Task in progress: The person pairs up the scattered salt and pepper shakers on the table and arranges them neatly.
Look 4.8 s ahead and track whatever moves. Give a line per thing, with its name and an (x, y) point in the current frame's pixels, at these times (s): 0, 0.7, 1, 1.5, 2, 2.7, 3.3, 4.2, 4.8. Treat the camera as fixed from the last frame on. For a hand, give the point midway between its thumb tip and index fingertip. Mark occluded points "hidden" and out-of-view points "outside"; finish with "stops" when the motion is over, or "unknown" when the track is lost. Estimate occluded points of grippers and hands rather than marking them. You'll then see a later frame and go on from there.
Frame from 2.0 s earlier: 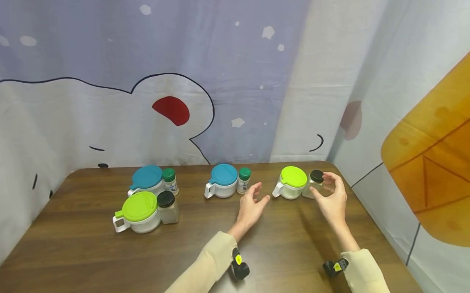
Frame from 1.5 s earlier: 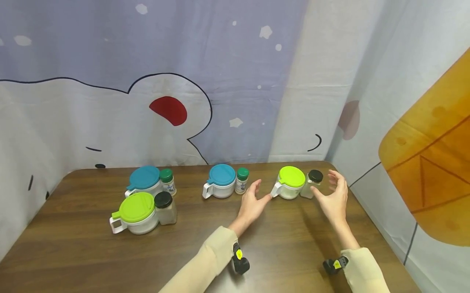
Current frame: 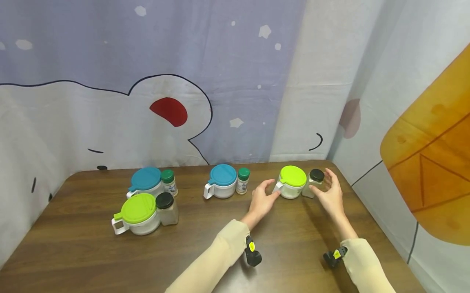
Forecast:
white seasoning pot with lime green lid: (292, 182) (292, 182) (292, 182) (289, 183) (287, 185) (286, 186) (284, 188) stops
right hand: (315, 177) (312, 177) (311, 178) (311, 179) (311, 180) (310, 182) stops

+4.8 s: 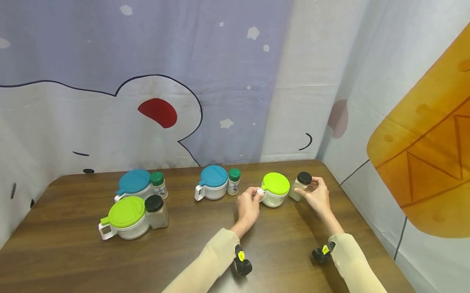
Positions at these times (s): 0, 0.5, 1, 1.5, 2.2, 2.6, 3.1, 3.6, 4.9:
white seasoning pot with lime green lid: (275, 190) (272, 189) (267, 191) (264, 196) (259, 197) (253, 198) (247, 199) (239, 199) (225, 205)
glass shaker with black cap: (300, 186) (297, 187) (294, 188) (289, 190) (284, 191) (279, 192) (272, 192) (265, 192) (251, 197)
left hand: (259, 190) (256, 191) (251, 193) (248, 197) (241, 199) (235, 201) (230, 202) (221, 204) (207, 210)
right hand: (299, 184) (296, 185) (292, 186) (286, 187) (281, 189) (276, 189) (269, 189) (263, 189) (249, 194)

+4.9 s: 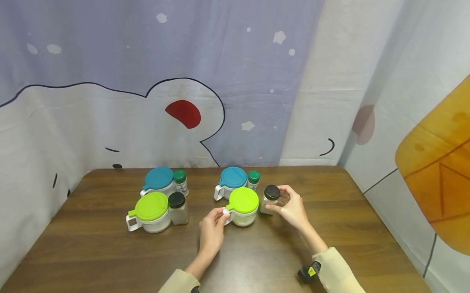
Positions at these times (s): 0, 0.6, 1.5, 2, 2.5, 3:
white seasoning pot with lime green lid: (243, 207) (240, 207) (238, 208) stops
glass shaker with black cap: (269, 200) (265, 203) (261, 204) (256, 204) stops
left hand: (226, 210) (223, 210) (218, 209) stops
right hand: (268, 197) (263, 200) (259, 201) (254, 201) stops

